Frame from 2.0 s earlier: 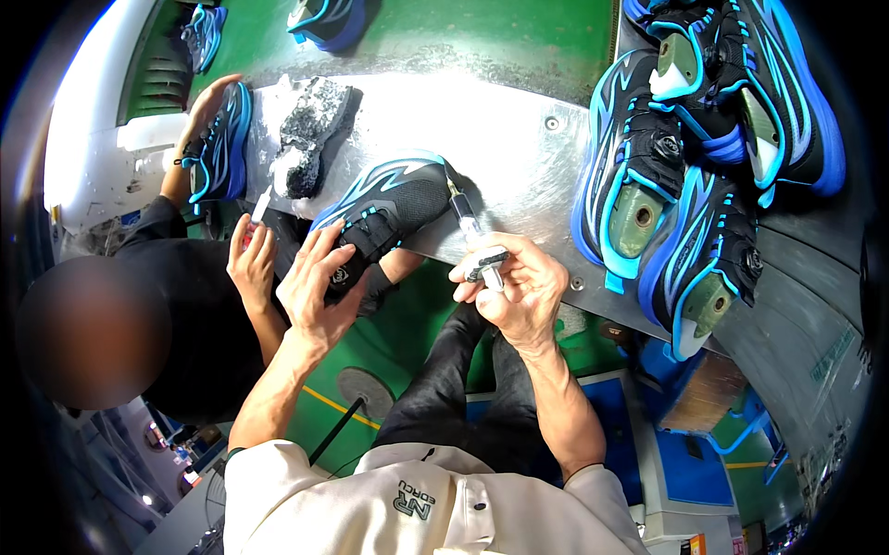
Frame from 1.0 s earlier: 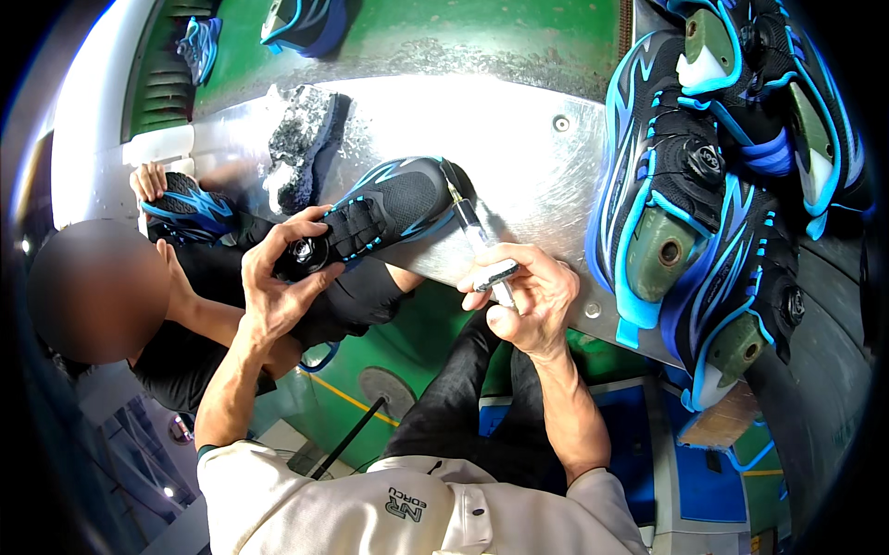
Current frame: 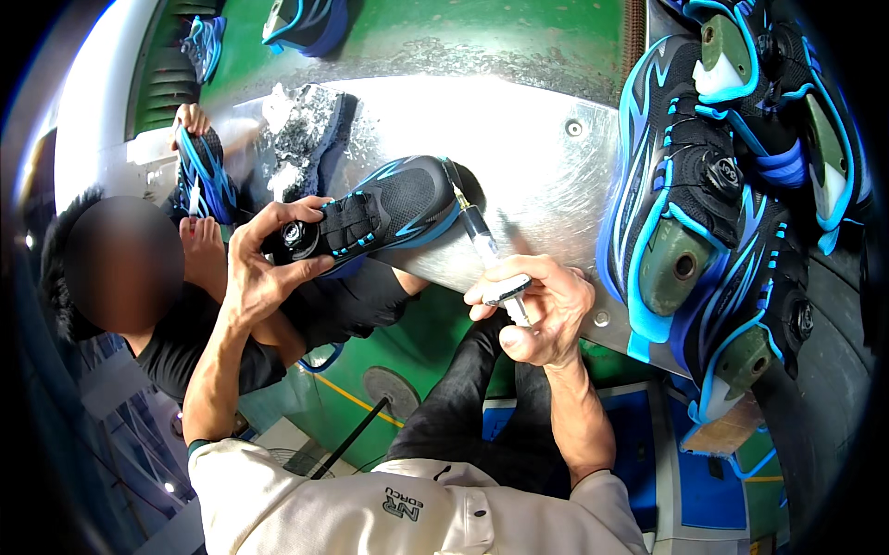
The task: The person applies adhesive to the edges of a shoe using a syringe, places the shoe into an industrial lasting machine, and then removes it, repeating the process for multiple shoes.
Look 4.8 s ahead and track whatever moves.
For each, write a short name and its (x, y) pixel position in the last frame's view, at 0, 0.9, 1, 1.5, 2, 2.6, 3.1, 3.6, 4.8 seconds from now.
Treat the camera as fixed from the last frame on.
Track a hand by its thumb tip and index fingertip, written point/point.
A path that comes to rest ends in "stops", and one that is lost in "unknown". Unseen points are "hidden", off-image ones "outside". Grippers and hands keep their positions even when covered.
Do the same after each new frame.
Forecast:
adhesive syringe: (488, 250) (491, 250) (493, 253) (532, 219) (475, 141) (509, 161) (511, 139) (475, 132) (311, 108)
black and blue sneaker: (372, 214) (374, 211) (373, 211) (373, 211) (374, 206) (377, 209) (380, 207) (380, 212) (233, 40)
left hand: (327, 266)/(316, 220) (325, 261)/(313, 210) (325, 259)/(313, 208) (322, 260)/(313, 210) (326, 257)/(318, 211) (325, 258)/(317, 212) (329, 259)/(320, 212) (335, 269)/(325, 222) (225, 42)/(205, 42)
right hand: (499, 324)/(495, 268) (502, 321)/(499, 270) (505, 322)/(501, 274) (516, 312)/(529, 241) (472, 205)/(467, 154) (494, 229)/(495, 175) (490, 212)/(497, 157) (475, 197)/(468, 148) (322, 149)/(300, 117)

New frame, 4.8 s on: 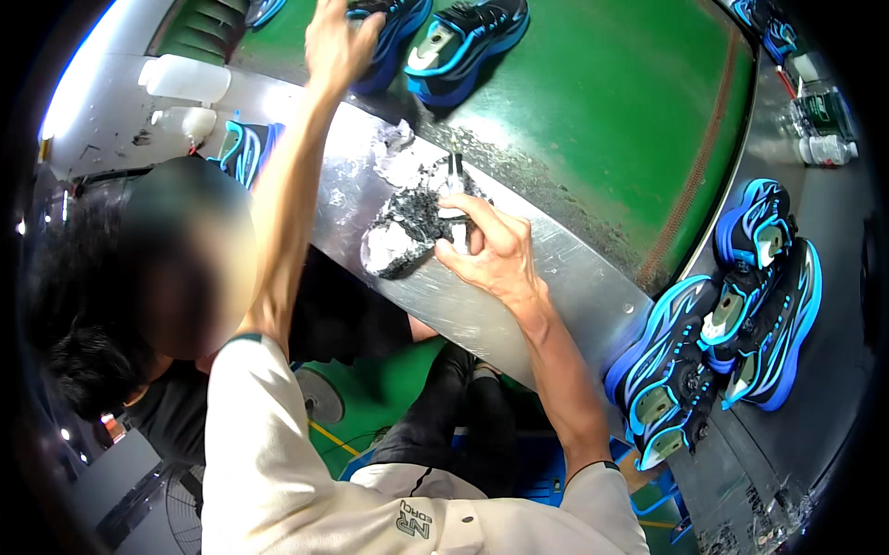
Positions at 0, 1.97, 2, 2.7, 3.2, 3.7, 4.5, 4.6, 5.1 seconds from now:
adhesive syringe: (457, 194) (594, 415) (592, 410) (564, 407) (559, 396) (556, 390) (559, 375) stops
black and blue sneaker: (465, 49) (481, 331) (482, 330) (479, 332) (480, 329) (488, 325) (501, 311) stops
left hand: (377, 31)/(347, 8) (445, 364)/(471, 352) (442, 364)/(470, 353) (436, 365)/(467, 355) (435, 363)/(469, 352) (438, 355)/(478, 341) (441, 334)/(486, 299) (442, 331)/(487, 293) (450, 333)/(480, 279)
right hand: (449, 239)/(447, 202) (569, 469)/(589, 410) (567, 464)/(584, 408) (550, 450)/(557, 405) (543, 431)/(551, 399) (537, 427)/(550, 397) (547, 415)/(552, 381) stops

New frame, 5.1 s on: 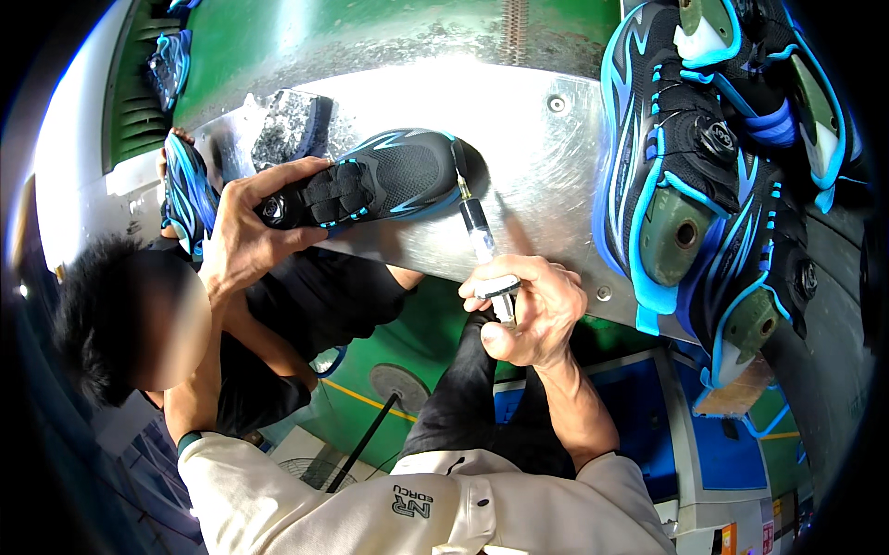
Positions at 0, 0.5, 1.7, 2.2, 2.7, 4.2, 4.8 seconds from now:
adhesive syringe: (483, 244) (490, 240) (482, 140) (478, 138) (496, 173) (339, 165) (340, 164)
black and blue sneaker: (368, 183) (367, 179) (383, 184) (383, 184) (362, 167) (276, 9) (276, 9)
left hand: (313, 239)/(326, 168) (306, 227)/(327, 159) (313, 226)/(331, 159) (314, 226)/(329, 159) (281, 213)/(294, 147) (305, 172)/(261, 140) (328, 195)/(293, 153)
right hand: (479, 322)/(488, 265) (487, 323)/(493, 267) (483, 219)/(486, 166) (468, 219)/(484, 166) (481, 251)/(505, 199) (366, 233)/(355, 182) (404, 259)/(381, 191)

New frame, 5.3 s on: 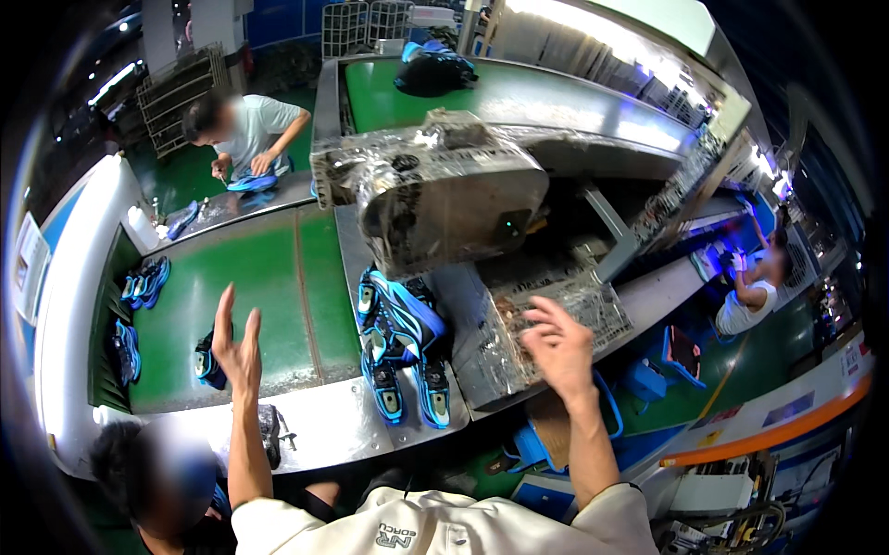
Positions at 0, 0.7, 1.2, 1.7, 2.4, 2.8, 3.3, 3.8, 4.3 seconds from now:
black and blue sneaker: (369, 294) (362, 295) (360, 303) (283, 329) hidden hidden (258, 343) stops
black and blue sneaker: (411, 311) (400, 318) (409, 337) (313, 326) hidden hidden (286, 329) stops
black and blue sneaker: (389, 340) (389, 340) (389, 340) (389, 340) (389, 340) (389, 340) (389, 340) (365, 315) (309, 335)
black and blue sneaker: (435, 69) (435, 69) (435, 69) (437, 64) (440, 55) (674, 265) (614, 286) (632, 292) (631, 296)
left hand: (253, 312)/(230, 289) (355, 321)/(339, 318) (350, 316)/(339, 301) (276, 358)/(260, 345) (415, 46)/(414, 22) (648, 183)/(634, 150) (392, 331)/(361, 322) (366, 312)/(342, 318) (334, 340)/(311, 321)
right hand: (525, 334)/(535, 299) (418, 331)/(429, 319) (417, 348)/(424, 347) (312, 351)/(314, 359) (450, 408)/(452, 381) (661, 330)/(695, 294) (619, 326)/(633, 329) (638, 327)/(651, 332) (636, 333)/(648, 335)

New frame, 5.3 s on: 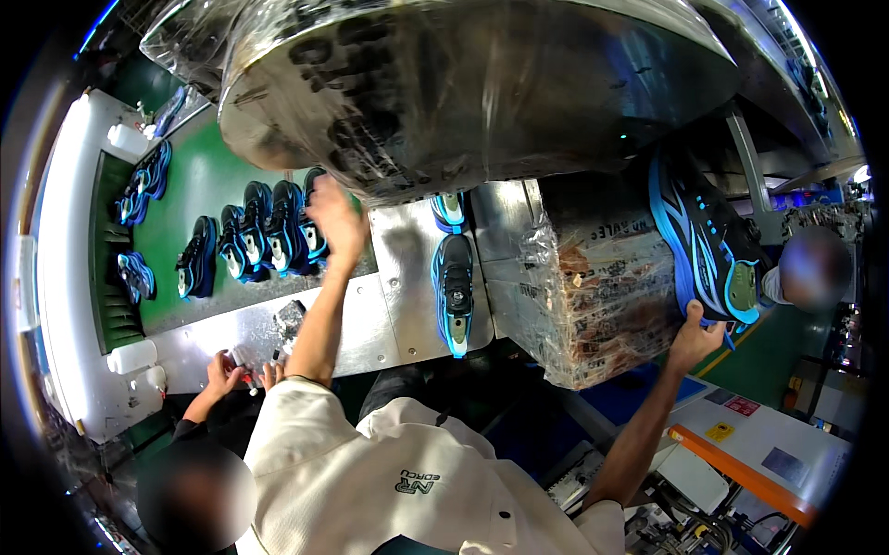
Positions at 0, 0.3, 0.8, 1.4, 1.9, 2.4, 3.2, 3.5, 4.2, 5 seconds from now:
black and blue sneaker: (453, 291) (453, 291) (453, 291) (454, 282) (368, 208) (360, 191) (405, 227) (408, 232) (372, 208) hidden
black and blue sneaker: (447, 211) (454, 203) (341, 224) (338, 211) stops
black and blue sneaker: (706, 243) (698, 237) (696, 233) (688, 238) (688, 238) (688, 238) (688, 238) (688, 238) (693, 243) (636, 451)
left hand: (369, 207)/(342, 186) (454, 195)/(435, 182) (352, 232)/(311, 215) (465, 292)/(436, 260) (359, 203)/(336, 192) (353, 187)/(332, 178) (406, 258)/(384, 221) (445, 278)/(438, 242) (387, 216)/(350, 201) (414, 316)/(412, 301)
right hand: (694, 296)/(710, 293) (691, 291)/(706, 288) (692, 287)/(704, 280) (674, 339)/(711, 333) (701, 360)/(698, 338) (618, 350)/(617, 327) (671, 360)/(671, 329) (661, 356)/(663, 329) (712, 264)/(728, 222) (607, 492)/(662, 480)

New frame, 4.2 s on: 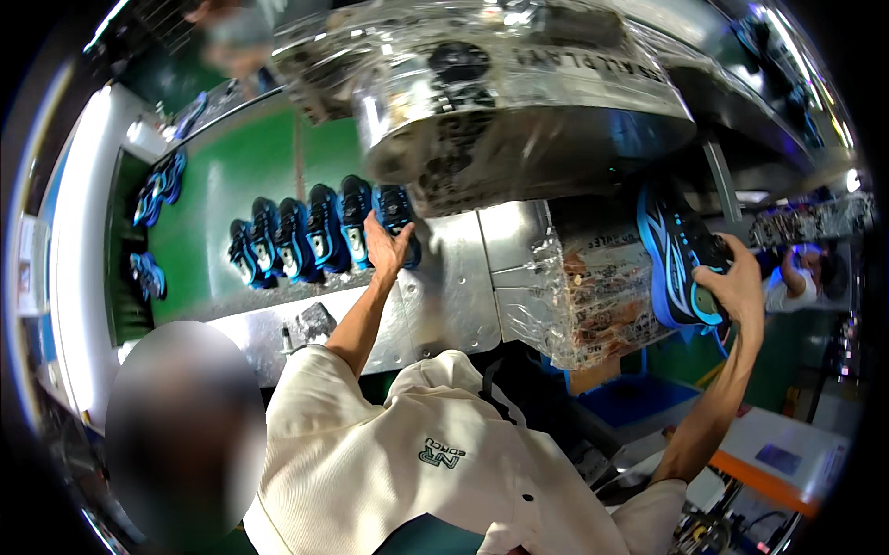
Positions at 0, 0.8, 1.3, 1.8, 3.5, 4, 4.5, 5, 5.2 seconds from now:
black and blue sneaker: (683, 257) (637, 434) outside outside hidden hidden hidden hidden hidden
black and blue sneaker: outside outside outside outside (374, 237) (349, 124) (355, 92) hidden hidden
black and blue sneaker: hidden hidden hidden hidden outside outside outside (740, 451) (590, 534)
left hand: (409, 227)/(375, 212) (430, 321)/(429, 308) (599, 552)/(607, 543) outside/(608, 548) (354, 255)/(346, 248) (352, 130)/(335, 134) (382, 178)/(367, 158) (595, 311)/(633, 380) (618, 479)/(591, 502)
right hand: (699, 273)/(713, 239) (613, 471)/(661, 463) outside outside (736, 373)/(743, 369) (689, 1)/(720, 5) outside (707, 475)/(773, 419) (599, 539)/(617, 527)

